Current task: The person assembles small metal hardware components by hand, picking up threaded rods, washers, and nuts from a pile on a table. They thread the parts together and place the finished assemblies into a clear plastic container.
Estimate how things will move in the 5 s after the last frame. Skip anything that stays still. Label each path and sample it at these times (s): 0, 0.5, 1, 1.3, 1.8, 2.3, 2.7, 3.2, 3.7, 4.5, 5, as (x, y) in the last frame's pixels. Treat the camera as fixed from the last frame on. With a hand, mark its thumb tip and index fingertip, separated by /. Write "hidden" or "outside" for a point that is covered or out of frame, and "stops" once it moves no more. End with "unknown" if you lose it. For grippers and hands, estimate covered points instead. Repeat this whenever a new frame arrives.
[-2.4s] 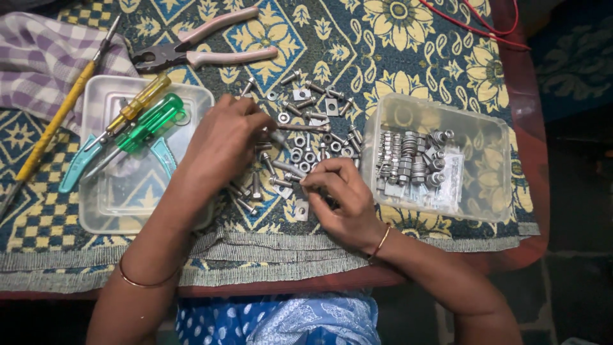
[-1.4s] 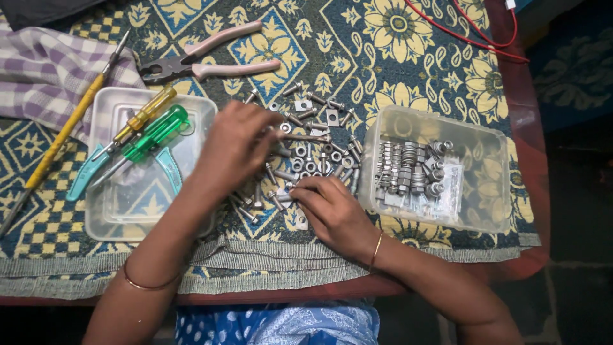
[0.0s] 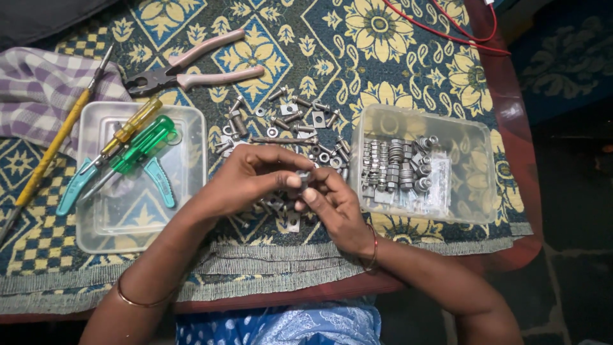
large steel bolt: (305, 184) (301, 188) (306, 196) (306, 191) (308, 183) (310, 177) (307, 175) (303, 173) (289, 150) (294, 153) (296, 154)
steel hex nut: (304, 177) (298, 183) (306, 191) (306, 184) (308, 178) (310, 173) (306, 172) (302, 171) (287, 148) (293, 151) (296, 149)
left hand: (296, 180)/(307, 166) (294, 192)/(298, 174) (292, 199)/(313, 184) (298, 187)/(318, 173) (303, 193)/(322, 177) (300, 178)/(304, 150) (297, 189)/(317, 177) (288, 180)/(303, 139) (280, 158)/(286, 143) (262, 159)/(300, 142) (266, 134)/(278, 109)
right hand: (309, 193)/(302, 182) (308, 198)/(298, 192) (314, 198)/(299, 185) (312, 197)/(297, 182) (309, 194)/(296, 179) (311, 190)/(301, 179) (306, 192)/(298, 180) (310, 182)/(303, 167) (302, 161)/(300, 151) (305, 160)/(302, 154) (310, 157)/(298, 151)

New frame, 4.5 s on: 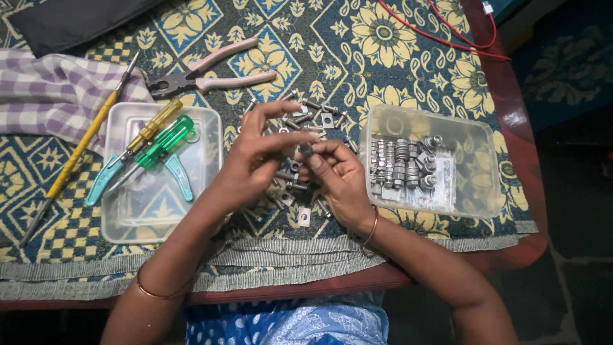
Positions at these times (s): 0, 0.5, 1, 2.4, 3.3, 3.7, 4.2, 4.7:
large steel bolt: (306, 153) (307, 154) (303, 154) (307, 152) (308, 155) (309, 153) (309, 153) (320, 150)
steel hex nut: (306, 149) (307, 149) (301, 150) (306, 151) (306, 154) (309, 152) (309, 152) (320, 149)
left hand: (277, 156)/(313, 139) (281, 132)/(292, 110) (289, 153)/(304, 139) (297, 168)/(295, 122) (299, 162)/(311, 145) (300, 164)/(311, 139) (304, 161)/(300, 140) (301, 181)/(307, 158)
right hand: (316, 159)/(313, 154) (321, 157)/(309, 151) (313, 164)/(306, 149) (317, 161)/(312, 150) (314, 161)/(307, 149) (318, 162)/(311, 150) (318, 160)/(312, 148) (332, 155)/(323, 145)

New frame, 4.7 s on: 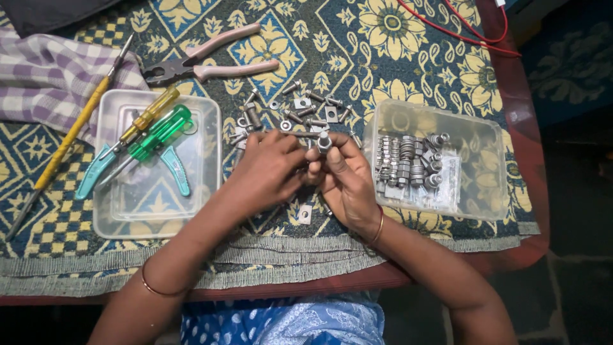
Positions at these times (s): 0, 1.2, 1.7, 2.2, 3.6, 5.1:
large steel bolt: (324, 146) (322, 148) (311, 150) (306, 154) (309, 149) (309, 149)
steel hex nut: (324, 145) (322, 147) (314, 153) (308, 157) (313, 151) (312, 149)
left hand: (303, 178)/(309, 154) (302, 166)/(290, 152) (289, 143)/(300, 130) (290, 147)/(294, 136) (292, 147)/(297, 131) (291, 152)/(298, 134)
right hand: (336, 152)/(326, 140) (335, 153)/(326, 144) (323, 162)/(319, 148) (316, 166)/(317, 152) (323, 158)/(317, 146) (318, 171)/(328, 140)

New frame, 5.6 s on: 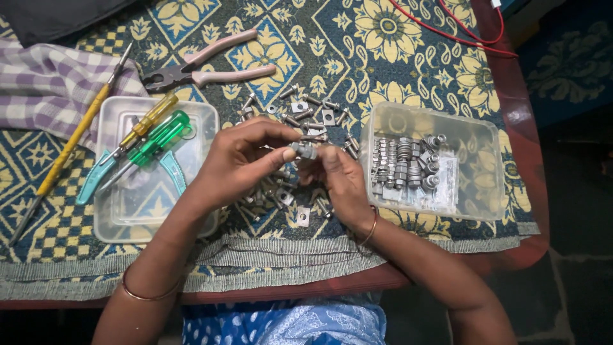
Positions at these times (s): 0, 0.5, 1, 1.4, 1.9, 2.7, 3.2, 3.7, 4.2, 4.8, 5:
steel hex nut: (311, 152) (311, 152) (311, 152) (310, 150) (308, 146) (310, 152) (308, 149) (307, 149) (310, 151) (309, 151) (331, 154)
left hand: (289, 154)/(297, 135) (288, 154)/(293, 137) (287, 155)/(291, 135) (288, 152)/(291, 133) (288, 152)/(290, 132) (289, 156)/(299, 137) (291, 157)/(275, 120) (296, 159)/(287, 136) (291, 153)/(306, 135) (292, 153)/(289, 141) (291, 151)/(289, 143)
right hand: (322, 157)/(308, 144) (314, 166)/(316, 144) (319, 156)/(308, 147) (316, 163)/(314, 144) (316, 160)/(309, 148) (318, 157)/(301, 156) (319, 158)/(304, 150) (315, 159)/(302, 150) (315, 157)/(304, 149) (314, 159)/(302, 150) (309, 165)/(304, 147)

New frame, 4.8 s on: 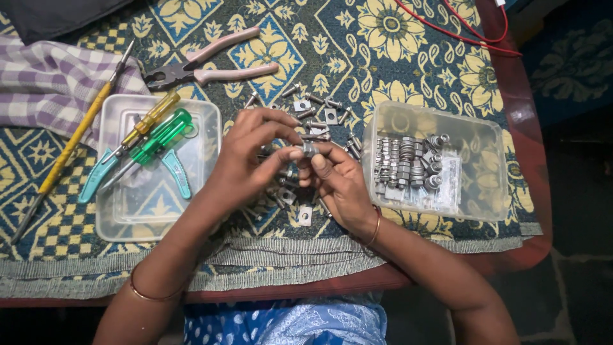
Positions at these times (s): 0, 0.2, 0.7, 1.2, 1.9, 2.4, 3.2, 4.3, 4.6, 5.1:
large steel bolt: (309, 150) (303, 155) (403, 167) (364, 158) (308, 161) (305, 169) (303, 171) (305, 165) stops
steel hex nut: (312, 151) (334, 155) (409, 166) (361, 160) (313, 164) (306, 172) (304, 174) (308, 169) stops
steel hex nut: (306, 149) (301, 154) (400, 166) (365, 157) (307, 160) (305, 168) (303, 170) (305, 165) stops
steel hex nut: hidden hidden hidden hidden (293, 149) (301, 161) (299, 164) (298, 156) (303, 156) (304, 155)
left hand: (295, 154)/(293, 142) (294, 151)/(292, 143) (296, 159)/(303, 148) (304, 174)/(310, 162) (287, 156)/(298, 140) (291, 163)/(293, 145) (293, 162)/(291, 157) (294, 167)/(299, 147) (290, 166)/(316, 138) (293, 166)/(304, 110)
right hand: (317, 159)/(305, 151) (312, 165)/(307, 147) (397, 177)/(397, 160) (373, 169)/(371, 151) (319, 178)/(321, 161) (317, 176)/(315, 164) (316, 180)/(312, 168) (321, 176)/(317, 164) stops

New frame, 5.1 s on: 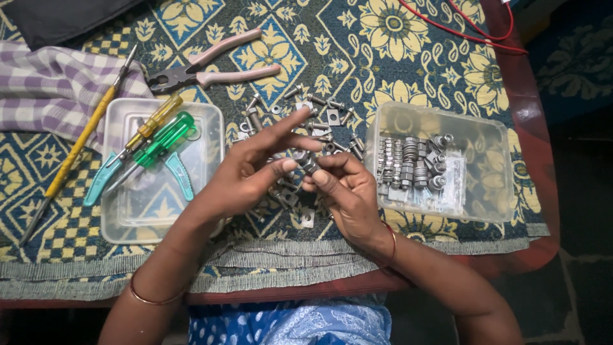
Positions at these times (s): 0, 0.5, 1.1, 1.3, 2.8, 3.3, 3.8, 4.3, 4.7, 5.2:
large steel bolt: (308, 164) (309, 166) (306, 162) (308, 163) (307, 163) (307, 161) (310, 180) (379, 187) (478, 148) (457, 144)
left hand: (292, 168)/(303, 113) (301, 162)/(290, 146) (301, 174)/(305, 135) (301, 161)/(294, 146) (291, 163)/(297, 129) (302, 183)/(307, 150) (294, 185)/(303, 170) (291, 196)/(301, 151) (281, 196)/(288, 171) (273, 198)/(280, 179)
right hand: (323, 174)/(320, 163) (322, 174)/(320, 162) (323, 172)/(320, 161) (322, 173)/(319, 162) (322, 174)/(319, 161) (323, 171)/(317, 161) (311, 200)/(313, 183) (397, 205)/(390, 184) (484, 156)/(483, 139) (472, 155)/(468, 148)

